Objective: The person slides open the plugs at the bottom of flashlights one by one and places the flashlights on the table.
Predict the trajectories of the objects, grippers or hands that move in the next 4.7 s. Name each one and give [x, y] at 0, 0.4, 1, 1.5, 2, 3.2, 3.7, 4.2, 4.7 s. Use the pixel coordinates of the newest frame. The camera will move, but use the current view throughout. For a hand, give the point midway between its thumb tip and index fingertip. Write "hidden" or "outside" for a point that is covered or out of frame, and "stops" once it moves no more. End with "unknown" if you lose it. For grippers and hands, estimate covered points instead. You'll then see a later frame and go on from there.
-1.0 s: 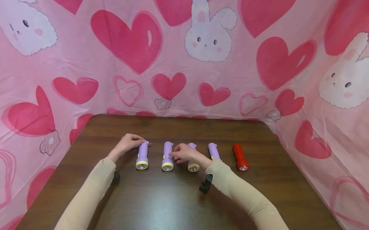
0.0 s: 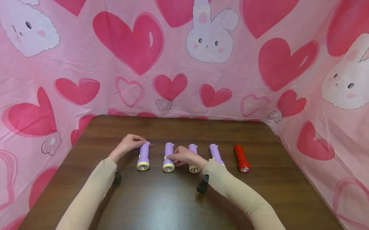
purple flashlight with yellow rim: [169, 158] [169, 158] [169, 157] [168, 157] [169, 157] [171, 151] [172, 149] stops
left hand: [144, 142] [144, 143] [144, 142] [143, 143] [144, 143] [143, 142] [141, 137] [149, 132] [156, 131]
right hand: [169, 160] [169, 161] [168, 160] [167, 160] [168, 160] [171, 154] [172, 152] [173, 150] [174, 149]

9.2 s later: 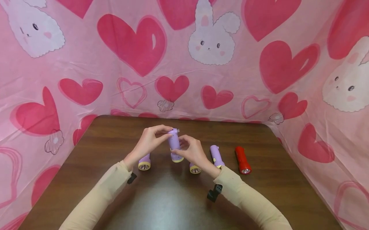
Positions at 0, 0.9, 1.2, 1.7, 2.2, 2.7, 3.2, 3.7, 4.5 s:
purple flashlight with yellow rim: [175, 146] [175, 147] [175, 146] [174, 146] [174, 146] [175, 146] [173, 147] [171, 150] [170, 153]
right hand: [174, 148] [173, 149] [173, 148] [174, 148] [173, 147] [174, 148] [173, 149] [171, 152] [170, 156]

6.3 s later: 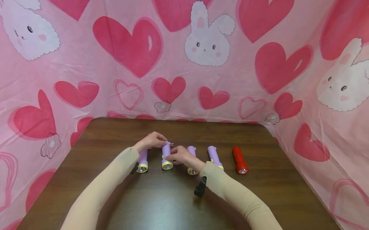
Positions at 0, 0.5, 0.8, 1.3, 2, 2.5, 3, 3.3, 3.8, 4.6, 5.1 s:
right hand: [166, 158] [166, 159] [169, 157] [178, 151] [188, 149] [194, 152] [195, 157] [195, 160] stops

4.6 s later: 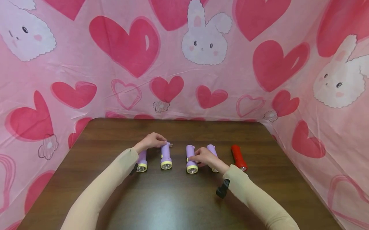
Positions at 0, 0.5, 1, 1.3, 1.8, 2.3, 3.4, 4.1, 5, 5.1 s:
purple flashlight with yellow rim: [191, 159] [192, 159] [192, 154] [192, 153] [192, 152] [193, 150] [193, 147] stops
left hand: [166, 144] [166, 144] [166, 144] [165, 144] [164, 141] [166, 134] [176, 131] [182, 132] [186, 133] [187, 133]
right hand: [191, 161] [192, 160] [192, 155] [192, 153] [192, 152] [193, 151] [193, 147] [191, 147] stops

